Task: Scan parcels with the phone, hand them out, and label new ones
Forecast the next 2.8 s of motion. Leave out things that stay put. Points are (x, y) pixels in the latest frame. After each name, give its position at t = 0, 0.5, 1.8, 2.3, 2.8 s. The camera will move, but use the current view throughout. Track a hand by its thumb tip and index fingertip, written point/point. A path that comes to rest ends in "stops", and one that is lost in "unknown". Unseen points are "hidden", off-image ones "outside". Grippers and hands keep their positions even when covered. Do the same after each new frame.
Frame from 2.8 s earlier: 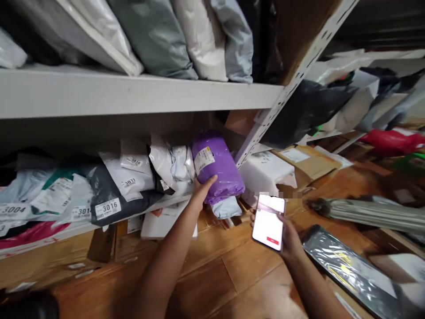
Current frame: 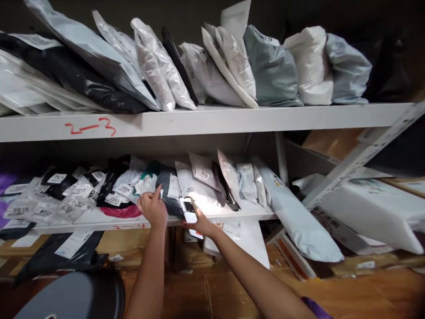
smartphone: (189, 210) (237, 223) (299, 226) (276, 201) (280, 213)
pinkish-white plastic mailer: (229, 177) (229, 177) (240, 181) hidden hidden
left hand: (157, 198)/(160, 186) (207, 180)/(212, 175) (244, 186)/(244, 177) unknown
right hand: (183, 225)/(183, 203) (233, 234)/(229, 211) (299, 214)/(289, 215) (297, 204)/(259, 192) (306, 231)/(261, 198)

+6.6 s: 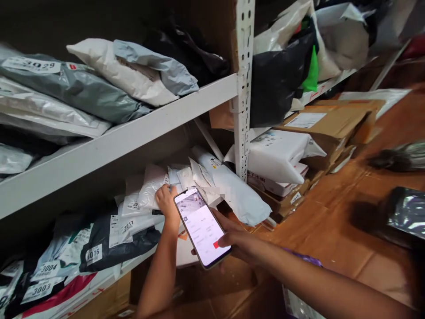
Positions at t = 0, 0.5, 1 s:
smartphone: (202, 227) (194, 206) (187, 185)
left hand: (175, 192)/(175, 191) (175, 186)/(180, 185) (176, 181)/(178, 182)
right hand: (218, 247)/(196, 208) (202, 214)/(194, 196) (192, 193)/(189, 181)

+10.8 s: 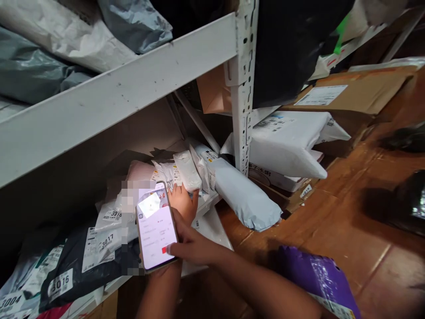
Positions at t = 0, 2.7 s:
smartphone: (157, 229) (176, 214)
left hand: (194, 188)/(188, 184) (200, 197)/(190, 184)
right hand: (168, 254)/(158, 212) (187, 237)/(174, 197)

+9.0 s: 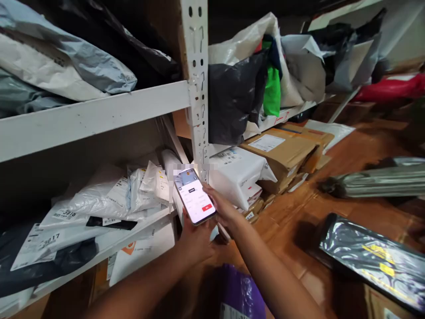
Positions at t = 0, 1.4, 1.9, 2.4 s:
smartphone: (195, 195) (188, 188) (184, 199) (193, 213)
long pale blue parcel: (177, 191) (177, 200) (176, 198) (175, 196)
left hand: (209, 233)/(214, 218) (194, 230)/(196, 227) unknown
right hand: (199, 190)/(191, 186) (187, 180)/(183, 179) (194, 222)/(185, 188) (201, 236)/(193, 200)

